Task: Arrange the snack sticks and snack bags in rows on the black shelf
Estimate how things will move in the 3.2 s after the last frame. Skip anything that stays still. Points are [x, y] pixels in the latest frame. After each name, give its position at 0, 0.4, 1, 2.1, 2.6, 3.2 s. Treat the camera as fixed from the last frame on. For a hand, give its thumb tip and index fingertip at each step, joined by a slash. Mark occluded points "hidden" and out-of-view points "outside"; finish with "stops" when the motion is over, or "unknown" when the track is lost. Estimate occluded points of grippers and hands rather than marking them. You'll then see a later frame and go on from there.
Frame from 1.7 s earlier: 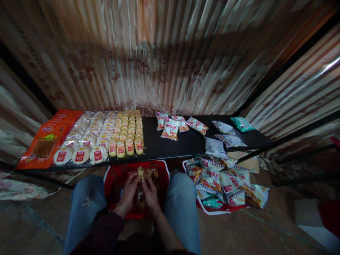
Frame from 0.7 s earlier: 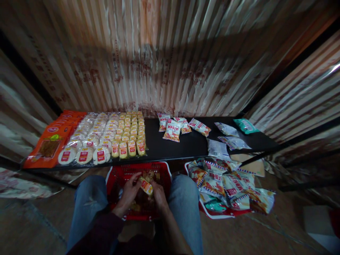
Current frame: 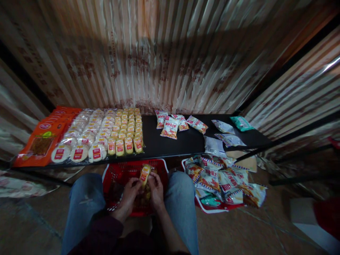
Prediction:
yellow snack stick with red label: [144, 174] [149, 173] [154, 170] [157, 157] [158, 154] [158, 141]
left hand: [144, 180]/[141, 182] [148, 180]/[145, 182] [154, 177]/[150, 177] [153, 165]/[153, 165] [153, 163]/[154, 160] [155, 155]/[154, 147]
right hand: [150, 178]/[150, 175] [154, 178]/[154, 177] [155, 177]/[156, 173] [159, 162]/[159, 160] [161, 159]/[160, 157] [159, 146]/[159, 144]

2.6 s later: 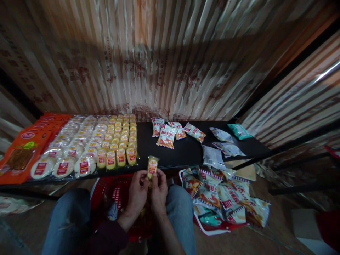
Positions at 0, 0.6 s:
yellow snack stick with red label: [152, 167] [152, 153]
left hand: [147, 178]/[148, 174] [149, 168]/[149, 159]
right hand: [155, 174]/[155, 170] [153, 158]/[154, 155]

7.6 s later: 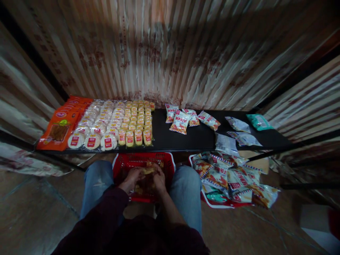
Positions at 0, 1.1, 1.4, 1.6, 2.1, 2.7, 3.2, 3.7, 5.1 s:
yellow snack stick with red label: [148, 170] [144, 174] [144, 174] [144, 173] [145, 169] [143, 172] [141, 173] [142, 174] [153, 171]
left hand: [145, 170]/[144, 170] [141, 170]/[141, 171] [142, 169]/[140, 169] [142, 167]/[140, 168] [145, 168]/[142, 168] [144, 169]/[143, 169] [140, 170]/[141, 171] [141, 174]/[142, 173] [151, 172]/[152, 171]

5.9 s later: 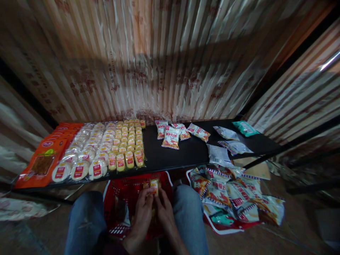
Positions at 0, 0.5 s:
yellow snack stick with red label: [154, 188] [160, 172]
left hand: [153, 194]/[154, 192] [160, 180]/[159, 177]
right hand: [156, 194]/[156, 187] [161, 178]/[159, 172]

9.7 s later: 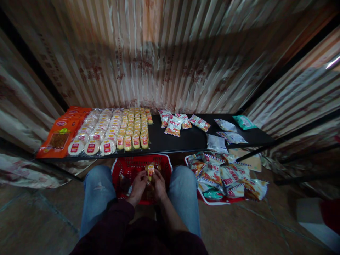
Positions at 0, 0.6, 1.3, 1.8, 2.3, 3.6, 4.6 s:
yellow snack stick with red label: [150, 171] [152, 167] [151, 164] [151, 166] [151, 166] [161, 146] [154, 123]
left hand: [148, 177]/[148, 172] [153, 174]/[150, 168] [152, 171]/[153, 167] [150, 172]/[153, 167] [150, 172]/[151, 168] [159, 158]/[160, 150] [165, 127]/[161, 124]
right hand: [153, 172]/[152, 169] [155, 173]/[155, 165] [160, 169]/[159, 162] [160, 168]/[158, 163] [158, 169]/[155, 163] [163, 151]/[163, 147] [156, 131]/[154, 127]

